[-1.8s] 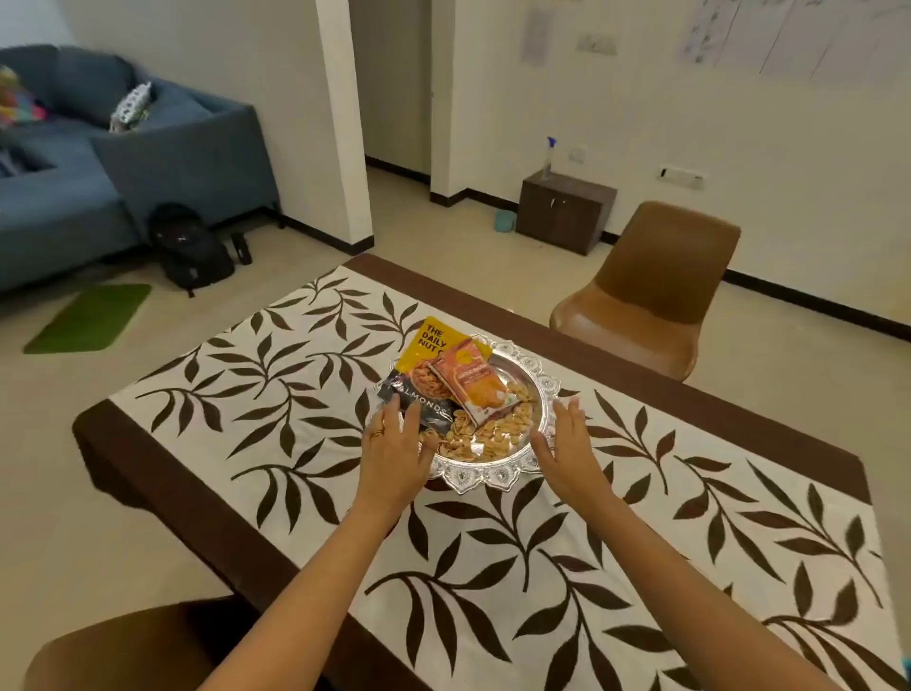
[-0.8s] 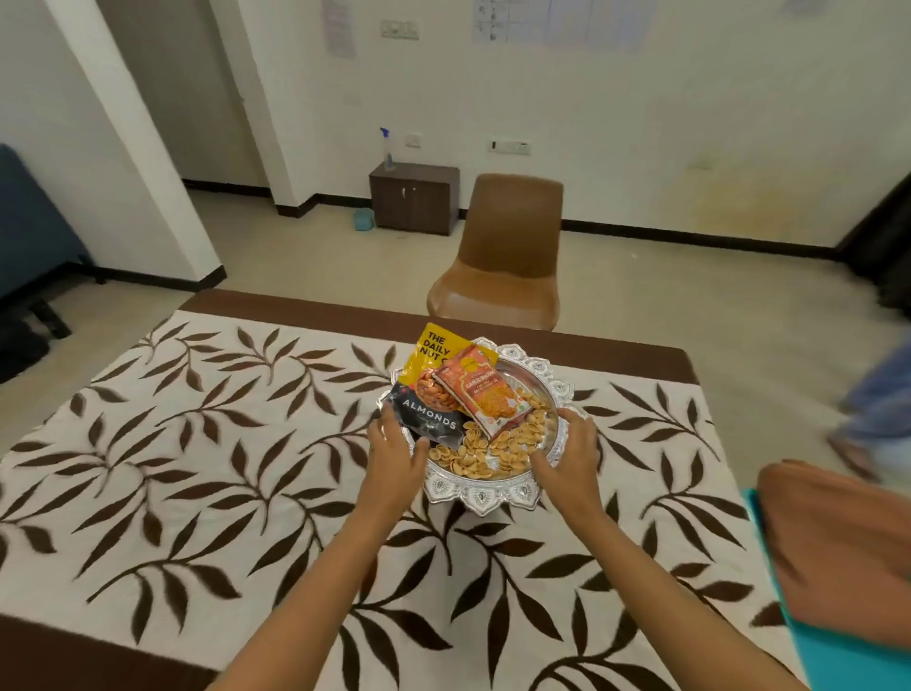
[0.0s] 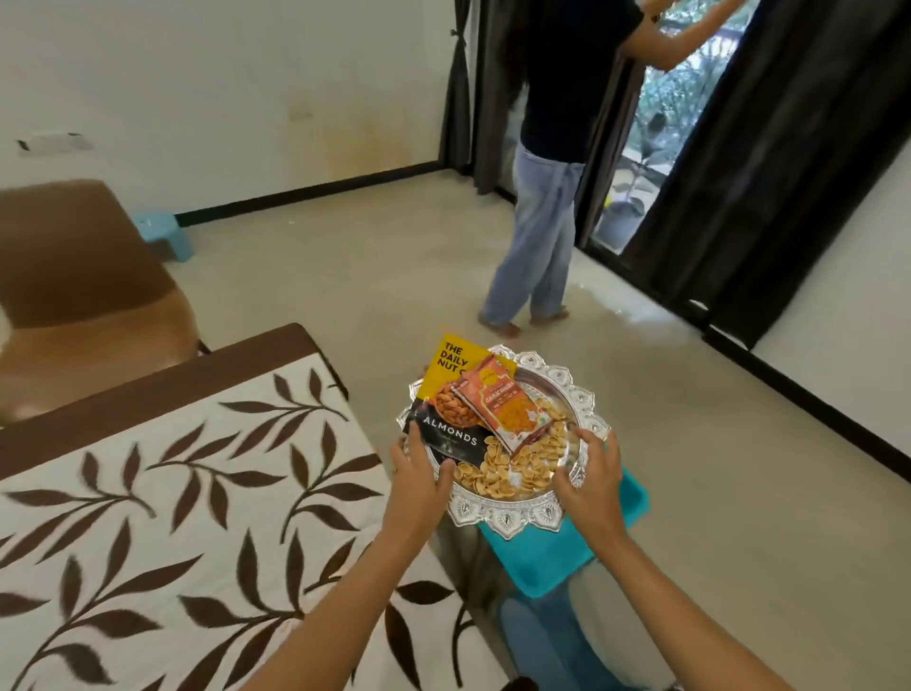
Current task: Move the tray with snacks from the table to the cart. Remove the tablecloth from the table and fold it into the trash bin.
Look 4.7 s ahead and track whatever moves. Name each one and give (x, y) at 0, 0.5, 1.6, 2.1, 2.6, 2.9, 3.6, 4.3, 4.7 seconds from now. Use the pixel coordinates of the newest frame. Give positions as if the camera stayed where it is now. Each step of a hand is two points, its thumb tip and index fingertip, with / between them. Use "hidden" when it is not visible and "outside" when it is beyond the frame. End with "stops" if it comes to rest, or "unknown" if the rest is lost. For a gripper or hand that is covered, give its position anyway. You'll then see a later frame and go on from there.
silver tray with snacks: (505, 436) (540, 485) (541, 475) stops
leaf-patterned tablecloth: (199, 541) (199, 541) (199, 541) (199, 541) outside outside outside outside outside
left hand: (452, 456)/(416, 418) (504, 495)/(477, 456) (386, 510)/(378, 471) outside outside outside outside outside outside
right hand: (556, 466)/(571, 429) (589, 502)/(600, 479) (416, 542)/(430, 499) outside/(287, 642) outside/(256, 614) outside/(198, 586) outside/(43, 601) (19, 685)/(34, 612) outside/(0, 653)

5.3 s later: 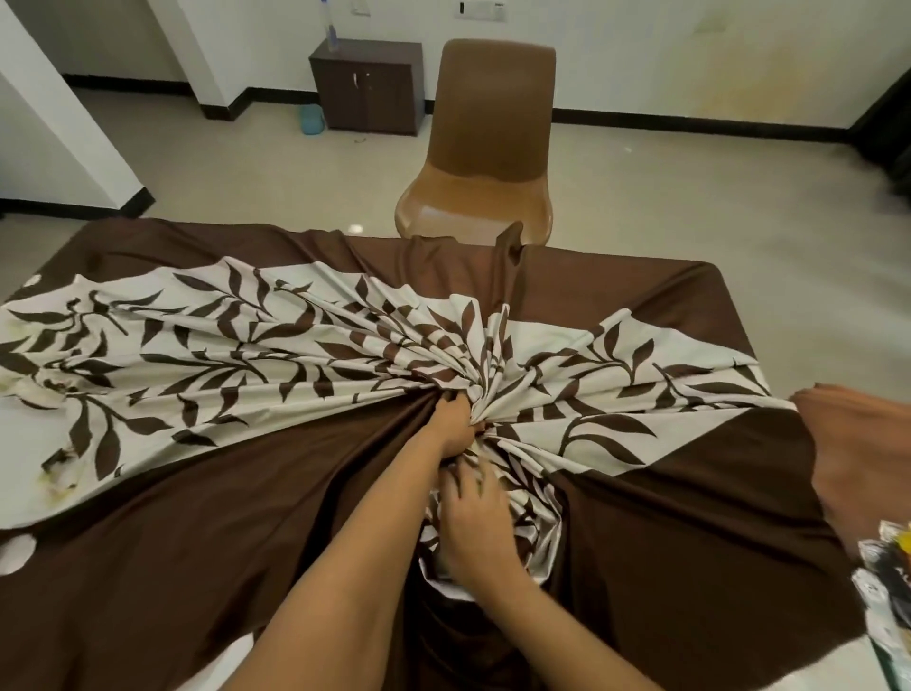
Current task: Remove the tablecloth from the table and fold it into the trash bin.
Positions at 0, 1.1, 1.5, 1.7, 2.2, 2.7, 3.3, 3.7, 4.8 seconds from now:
leaf-patterned tablecloth: (420, 385) (417, 409) (368, 430) (375, 440) (361, 449) (381, 447) (382, 434) (367, 457) (413, 529)
left hand: (484, 424)/(463, 390) (476, 467)/(472, 413) (478, 517)/(508, 497) (484, 534)/(491, 500) (472, 549)/(521, 566) (467, 477)/(455, 476) (471, 482)/(441, 475) (540, 471)/(563, 480) (498, 445)/(524, 466)
right hand: (428, 543)/(430, 495) (579, 438)/(661, 476) (458, 463)/(513, 400) (484, 454)/(507, 400) (494, 451)/(512, 400) (498, 486)/(499, 449) (501, 532)/(497, 456) (527, 560)/(499, 492) (551, 419)/(575, 411)

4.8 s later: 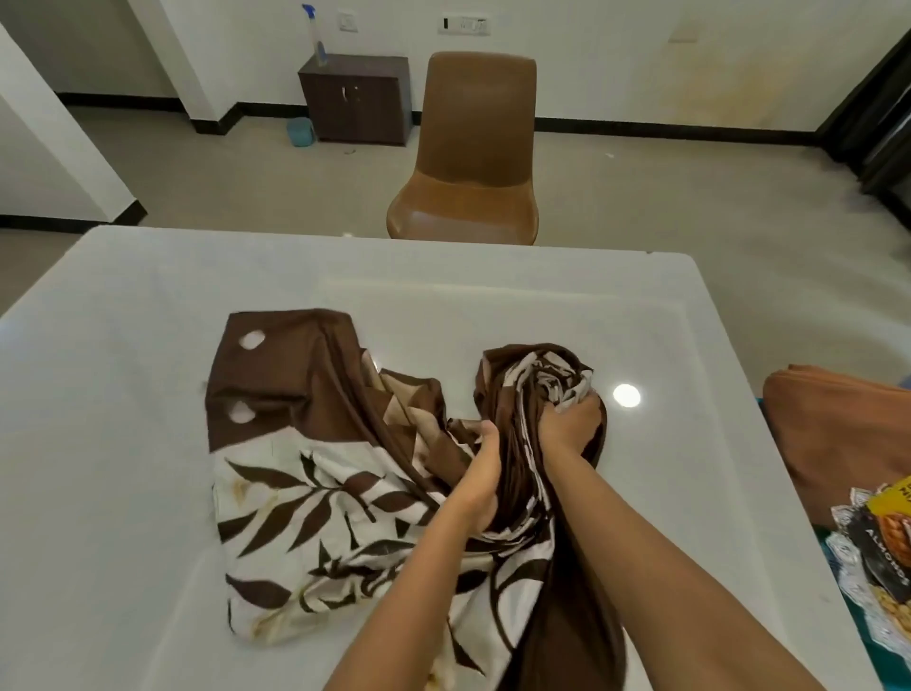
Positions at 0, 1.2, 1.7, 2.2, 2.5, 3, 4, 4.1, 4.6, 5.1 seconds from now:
leaf-patterned tablecloth: (413, 499) (486, 485) (500, 501) (602, 446) (578, 427) (527, 418) (485, 408) (493, 416) (498, 491) (485, 479)
left hand: (490, 414)/(515, 437) (504, 384)/(445, 385) (486, 392)/(459, 371) (488, 396)/(457, 370) (484, 423)/(459, 391) (476, 451)/(493, 429) (510, 394)/(411, 410) (518, 416)/(420, 391) (503, 523)/(544, 440) (456, 518)/(404, 500)

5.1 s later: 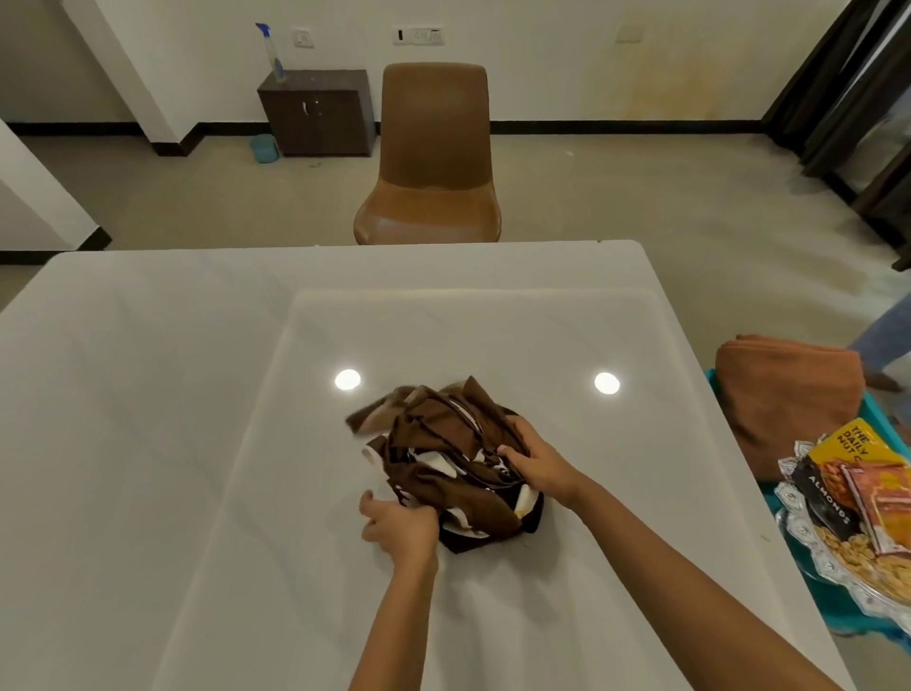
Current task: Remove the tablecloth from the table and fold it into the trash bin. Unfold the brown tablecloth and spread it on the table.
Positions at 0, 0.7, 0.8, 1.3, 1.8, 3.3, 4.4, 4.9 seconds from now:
leaf-patterned tablecloth: (455, 463) (695, 554) (816, 607) outside outside outside hidden hidden
plain orange-brown tablecloth: (787, 395) (787, 395) (787, 395) (787, 395) (787, 395) (798, 388) (856, 308) (600, 397)
left hand: (429, 500)/(380, 489) (696, 536)/(665, 493) (805, 575)/(768, 520) outside outside (831, 443)/(807, 437) (885, 277)/(882, 266) (593, 432)/(543, 434)
right hand: (498, 451)/(492, 420) (782, 594)/(771, 546) outside/(893, 596) outside outside (897, 427)/(903, 416) (873, 351)/(902, 335) (659, 384)/(646, 353)

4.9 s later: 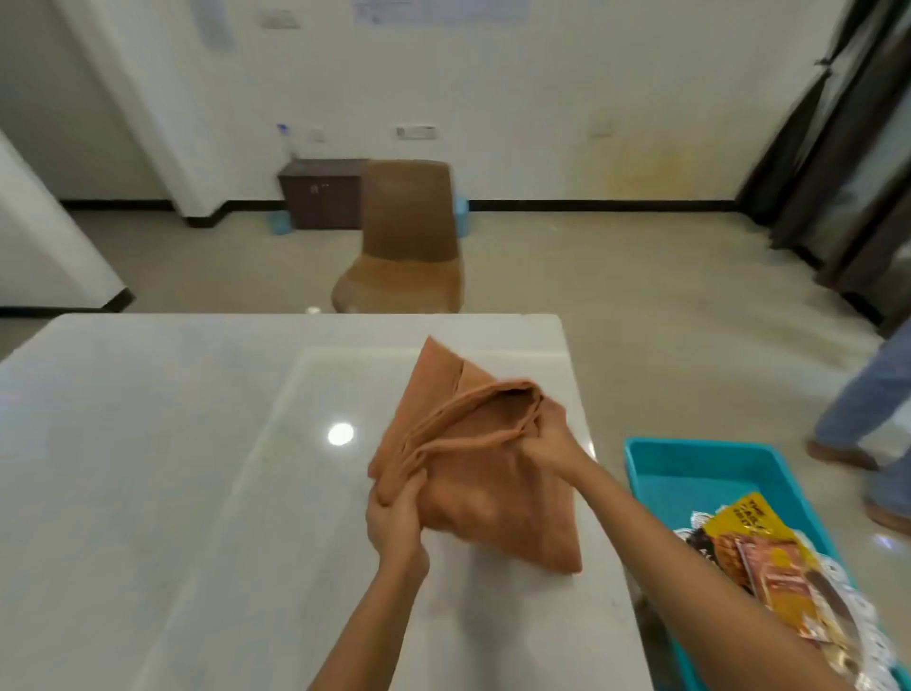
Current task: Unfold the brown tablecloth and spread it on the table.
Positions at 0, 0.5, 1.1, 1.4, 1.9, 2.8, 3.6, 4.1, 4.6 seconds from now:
plain orange-brown tablecloth: (481, 456) (391, 546) (402, 539) (400, 537) (416, 544) (322, 494) (242, 325) (267, 462) (292, 594)
left hand: (418, 485)/(392, 486) (338, 661)/outside (339, 551)/(315, 520) (416, 537)/(416, 518) (333, 547)/(303, 514) (109, 458)/(130, 438) outside unknown
right hand: (490, 444)/(491, 416) (420, 579)/(390, 541) (411, 534)/(408, 536) (374, 477)/(396, 478) (451, 528)/(434, 522) (468, 427)/(450, 417) (425, 250)/(399, 238) unknown

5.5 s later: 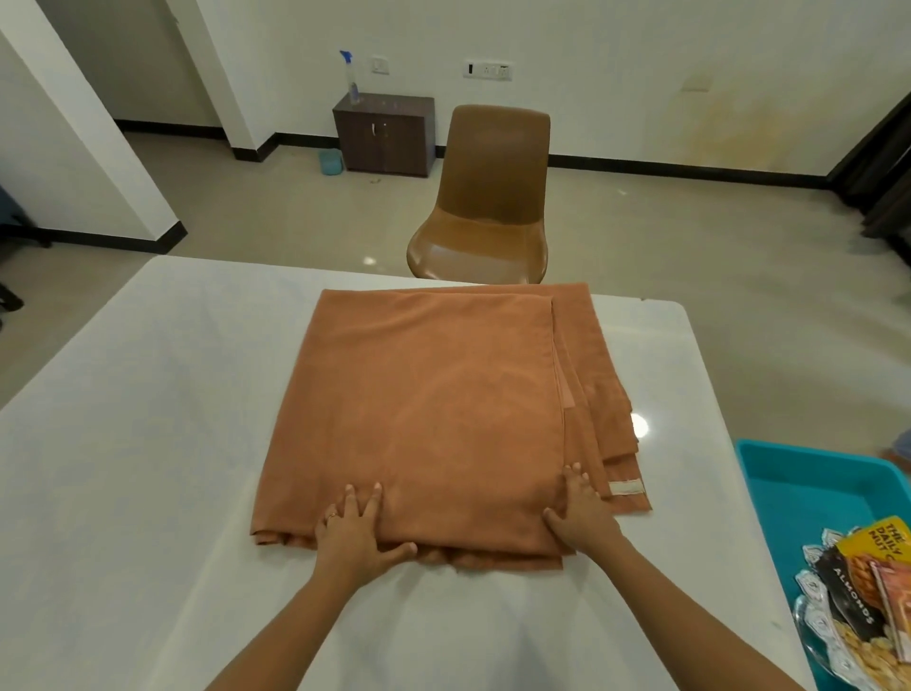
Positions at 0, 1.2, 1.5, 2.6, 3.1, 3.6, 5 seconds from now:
plain orange-brown tablecloth: (448, 420) (464, 452) (462, 457) (376, 456) (391, 474) (424, 480) (430, 496)
left hand: (424, 545)/(373, 480) (503, 484)/(494, 497) (461, 445)/(455, 465) (289, 541)/(262, 506) (365, 570)/(342, 489) (467, 592)/(455, 517) (325, 588)/(275, 538)
right hand: (542, 508)/(571, 465) (564, 465)/(592, 440) (453, 511)/(446, 471) (589, 469)/(572, 436) (467, 503)/(512, 452) (471, 480)/(521, 448) (455, 513)/(472, 450)

